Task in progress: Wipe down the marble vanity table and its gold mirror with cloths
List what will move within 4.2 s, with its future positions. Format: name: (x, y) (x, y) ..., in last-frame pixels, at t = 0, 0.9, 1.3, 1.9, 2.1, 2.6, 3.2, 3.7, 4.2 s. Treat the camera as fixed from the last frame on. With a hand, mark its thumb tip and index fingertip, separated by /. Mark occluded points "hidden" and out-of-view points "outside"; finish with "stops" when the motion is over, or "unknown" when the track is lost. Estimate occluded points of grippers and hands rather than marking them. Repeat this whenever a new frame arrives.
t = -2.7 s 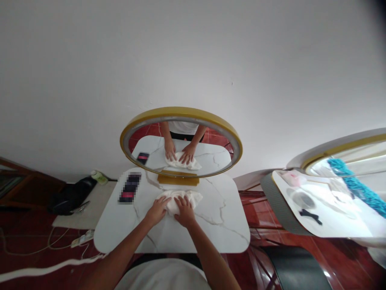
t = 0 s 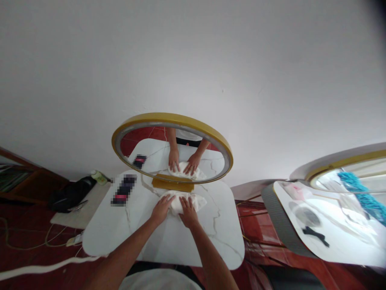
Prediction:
white cloth: (180, 202) (164, 241) (160, 219) (161, 200) (159, 206) (148, 239) (128, 226) (122, 228) (148, 230)
left hand: (166, 208)/(174, 197) (142, 260)/(155, 238) (141, 228)/(153, 213) (145, 203)/(154, 193) (142, 212)/(152, 199) (127, 260)/(140, 236) (105, 238)/(118, 220) (99, 237)/(112, 219) (133, 229)/(145, 218)
right hand: (182, 215)/(182, 197) (164, 267)/(162, 236) (160, 235)/(159, 214) (160, 209)/(160, 194) (158, 216)/(158, 199) (146, 266)/(145, 236) (121, 248)/(123, 222) (113, 250)/(117, 222) (144, 252)/(150, 224)

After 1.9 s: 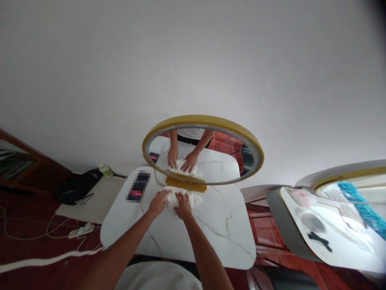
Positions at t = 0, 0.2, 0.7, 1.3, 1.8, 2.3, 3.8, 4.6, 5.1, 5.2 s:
white cloth: (178, 198) (176, 204) (167, 235) (147, 222) (141, 223) (167, 227) (159, 189) (175, 227) (213, 243) (220, 245)
left hand: (163, 200)/(170, 191) (160, 209)/(169, 196) (149, 255)/(159, 232) (125, 233)/(136, 215) (119, 231)/(130, 214) (151, 225)/(162, 215) (156, 181)/(160, 175) (159, 223)/(167, 207) (193, 254)/(200, 231) (201, 256)/(210, 237)
right hand: (177, 207)/(177, 192) (175, 214)/(175, 197) (167, 261)/(164, 232) (141, 243)/(142, 218) (134, 245)/(137, 217) (164, 248)/(168, 221) (152, 204)/(162, 189) (180, 246)/(176, 220) (226, 261)/(215, 238) (231, 261)/(222, 239)

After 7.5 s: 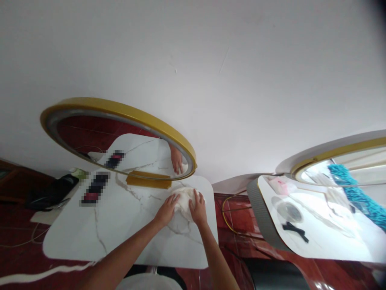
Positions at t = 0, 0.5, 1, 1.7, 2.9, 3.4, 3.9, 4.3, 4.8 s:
white cloth: (184, 201) (180, 230) (176, 230) (187, 202) (189, 221) (186, 240) (187, 196) (190, 184) (188, 195)
left hand: (172, 209)/(180, 196) (162, 232)/(172, 214) (164, 246)/(173, 233) (175, 208)/(185, 199) (177, 234)/(185, 219) (173, 257)/(183, 236) (178, 201)/(186, 192) (179, 190)/(187, 180) (178, 200)/(187, 189)
right hand: (192, 201)/(195, 191) (187, 223)/(185, 215) (176, 250)/(176, 230) (186, 214)/(187, 200) (187, 238)/(187, 219) (184, 259)/(186, 237) (186, 206)/(189, 192) (185, 193)/(189, 180) (187, 203)/(189, 190)

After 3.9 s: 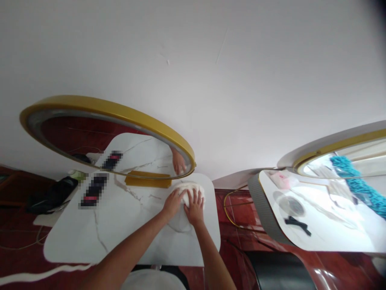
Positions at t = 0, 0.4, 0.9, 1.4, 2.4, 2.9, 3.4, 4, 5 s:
white cloth: (188, 194) (191, 182) (189, 193) (186, 240) (190, 185) (190, 184) (185, 216) (182, 231) (196, 182)
left hand: (179, 200)/(186, 190) (180, 189)/(187, 178) (179, 199)/(187, 187) (170, 256)/(181, 235) (179, 189)/(187, 181) (179, 190)/(186, 181) (173, 225)/(182, 212) (167, 242)/(178, 227) (184, 187)/(191, 177)
right hand: (187, 204)/(189, 191) (186, 192)/(189, 178) (188, 202)/(190, 188) (183, 258)/(185, 236) (187, 193)/(191, 181) (187, 194)/(190, 181) (185, 229)/(187, 212) (181, 247)/(184, 227) (193, 190)/(196, 177)

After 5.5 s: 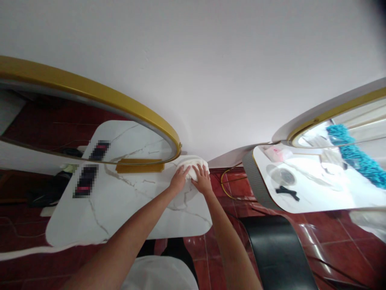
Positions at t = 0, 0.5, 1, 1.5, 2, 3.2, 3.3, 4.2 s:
white cloth: (192, 168) (195, 184) (194, 183) (192, 168) (193, 162) (175, 193) (169, 196) (159, 219)
left hand: (183, 178)/(190, 166) (185, 192)/(193, 180) (185, 192)/(192, 179) (185, 178)/(191, 166) (185, 170)/(191, 159) (165, 202)/(173, 189) (158, 206)/(166, 193) (144, 231)/(156, 216)
right hand: (194, 179)/(194, 166) (196, 194)/(198, 180) (195, 193)/(197, 179) (194, 178)/(195, 165) (192, 171)/(195, 158) (179, 201)/(178, 187) (172, 205)/(172, 190) (158, 235)/(160, 215)

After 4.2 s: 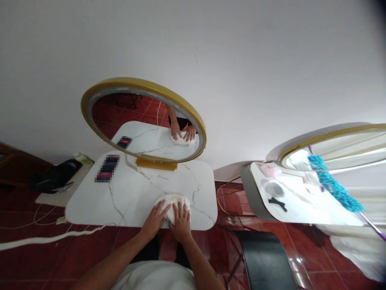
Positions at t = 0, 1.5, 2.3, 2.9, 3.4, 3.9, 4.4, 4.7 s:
white cloth: (173, 209) (206, 200) (197, 203) (187, 216) (175, 215) (158, 216) (165, 198) (170, 182)
left hand: (159, 218)/(170, 206) (195, 207)/(205, 198) (186, 208)/(195, 200) (173, 223)/(184, 214) (161, 224)/(171, 213) (141, 227)/(154, 214) (152, 207)/(162, 196) (158, 190)/(168, 180)
right hand: (170, 223)/(174, 205) (209, 213)/(210, 197) (200, 214)/(200, 198) (188, 229)/(190, 212) (176, 229)/(178, 211) (158, 230)/(161, 211) (164, 211)/(167, 194) (168, 193)/(172, 179)

